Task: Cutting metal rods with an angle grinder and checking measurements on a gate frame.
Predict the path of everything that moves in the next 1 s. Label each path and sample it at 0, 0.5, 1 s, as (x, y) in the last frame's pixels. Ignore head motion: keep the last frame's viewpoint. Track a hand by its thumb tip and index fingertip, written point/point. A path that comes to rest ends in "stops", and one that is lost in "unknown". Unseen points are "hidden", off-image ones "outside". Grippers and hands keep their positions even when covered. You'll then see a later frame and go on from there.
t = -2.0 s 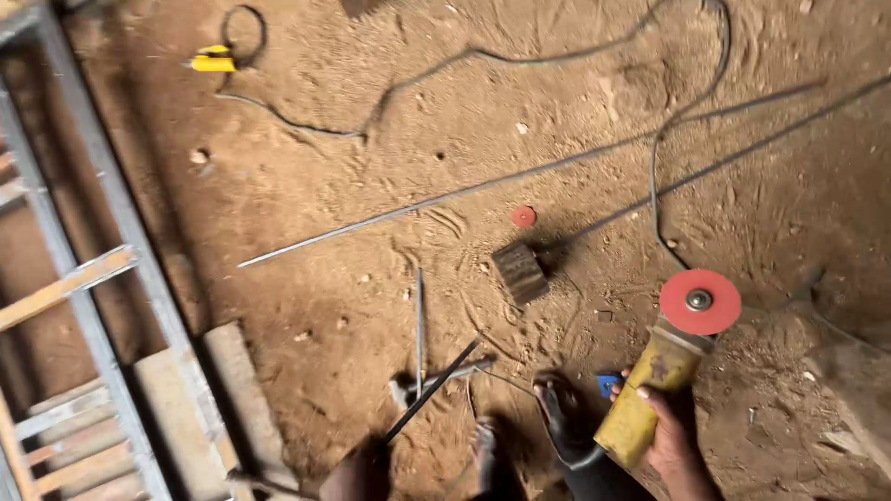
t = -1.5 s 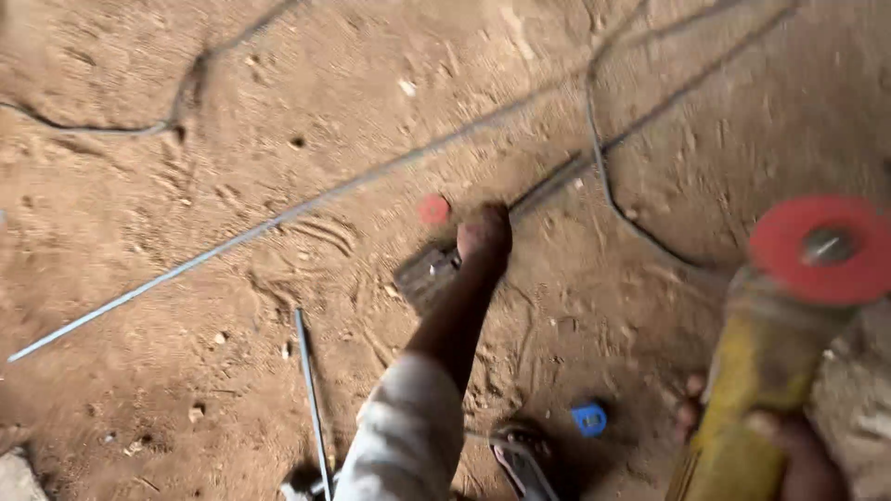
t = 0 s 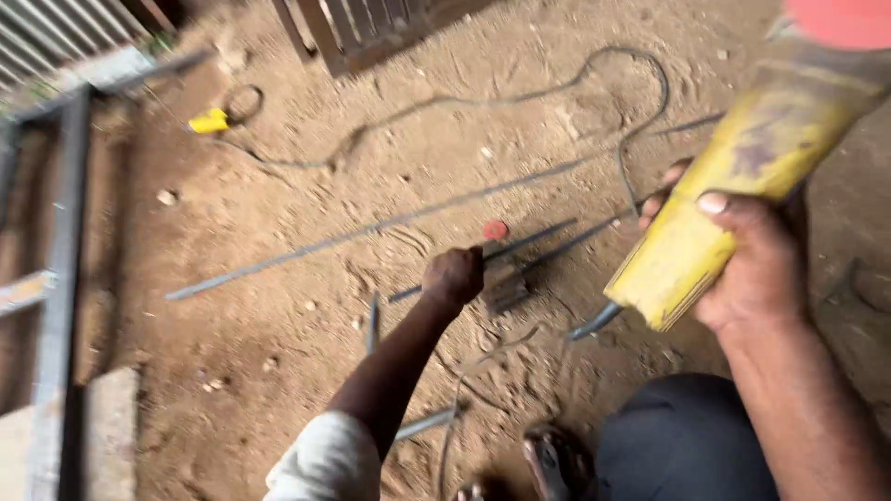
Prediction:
yellow angle grinder: (738, 174) (757, 278) (779, 321)
short metal rod: (483, 259) (556, 228) (558, 240)
long metal rod: (606, 225) (606, 225) (615, 78)
left hand: (484, 265)/(475, 265) (550, 247)/(550, 228) (551, 253)/(547, 246)
right hand: (704, 199)/(699, 159) (793, 239)/(763, 229) (828, 278)/(786, 262)

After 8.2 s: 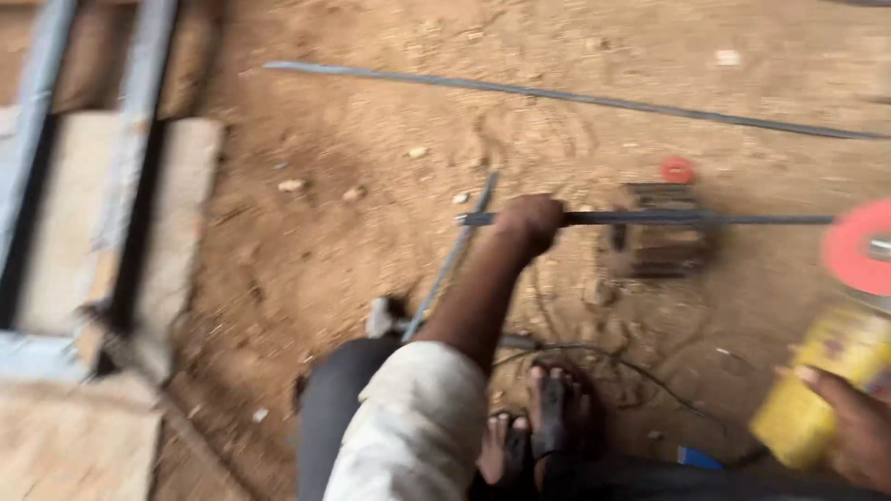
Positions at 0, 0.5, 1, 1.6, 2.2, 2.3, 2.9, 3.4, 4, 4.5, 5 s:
yellow angle grinder: (835, 355) hidden hidden (777, 317) (775, 310) (776, 310) (774, 304) (771, 307) (776, 309) stops
short metal rod: (588, 218) (607, 210) (605, 211) (565, 214) (569, 212) stops
long metal rod: (752, 218) (760, 214) (781, 216) (884, 218) (885, 219) (886, 220) (882, 217) (874, 216) stops
left hand: (545, 227)/(556, 224) (566, 219)/(576, 210) (562, 219)/(570, 215) (545, 221)/(536, 219) (550, 218)/(539, 214) (551, 217)/(540, 213) (546, 220)/(539, 216) (549, 222)/(542, 216) stops

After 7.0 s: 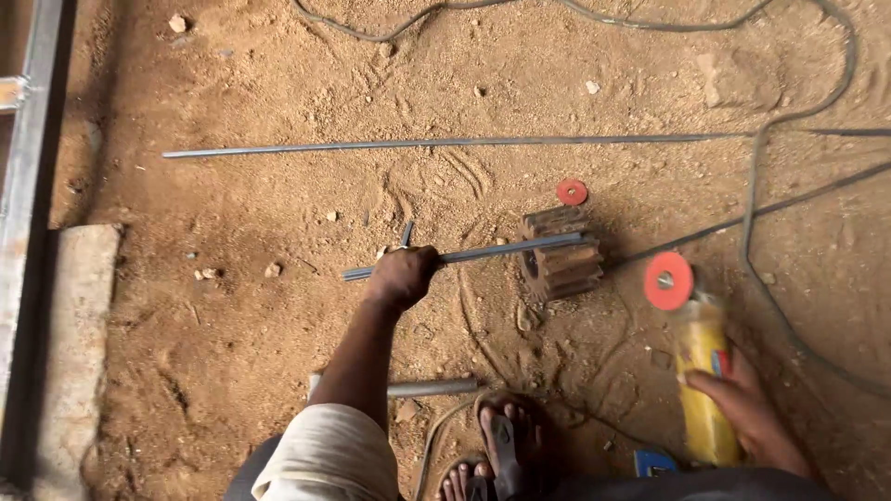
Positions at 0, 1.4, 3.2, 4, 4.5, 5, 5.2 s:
yellow angle grinder: (702, 362) (857, 377) (750, 331) (754, 348) (757, 356) (747, 352) (746, 353)
short metal rod: (464, 253) (707, 239) (528, 232) (544, 230) (548, 234) (541, 235) (538, 231)
long metal rod: (752, 216) (849, 180) (675, 194) (640, 210) (650, 214) (657, 205) (658, 200)
short metal rod: (464, 259) (359, 242) stops
left hand: (440, 263)/(434, 270) (685, 237)/(671, 240) (511, 245)/(518, 237) (524, 256)/(519, 246) (516, 257)/(519, 243) (517, 245)/(501, 252) (514, 243)/(497, 253)
right hand: (685, 378)/(689, 350) (826, 379)/(844, 365) (740, 343)/(752, 328) unknown

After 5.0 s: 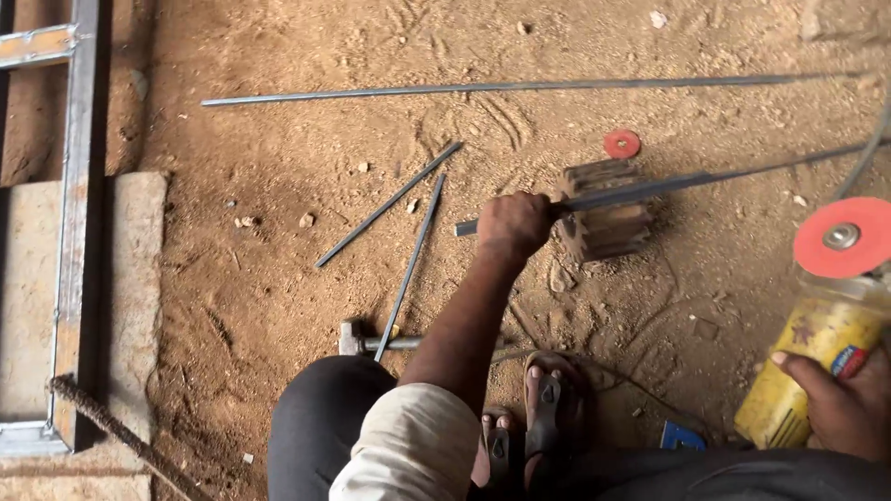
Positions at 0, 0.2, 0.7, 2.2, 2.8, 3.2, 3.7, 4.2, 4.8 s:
yellow angle grinder: (814, 345) (812, 347) (801, 339) (745, 260) stops
short metal rod: (585, 202) (581, 198) (573, 197) (531, 215) stops
long metal rod: (724, 175) (724, 170) (717, 165) (751, 171) stops
left hand: (556, 214)/(539, 219) (553, 212)/(534, 220) (542, 214)/(532, 221) (508, 227)/(489, 233) (510, 230)/(490, 233) stops
right hand: (781, 357)/(814, 330) (778, 353)/(810, 332) (761, 352)/(792, 326) (724, 282)/(748, 229) (720, 282)/(743, 236) (722, 285)/(749, 235) stops

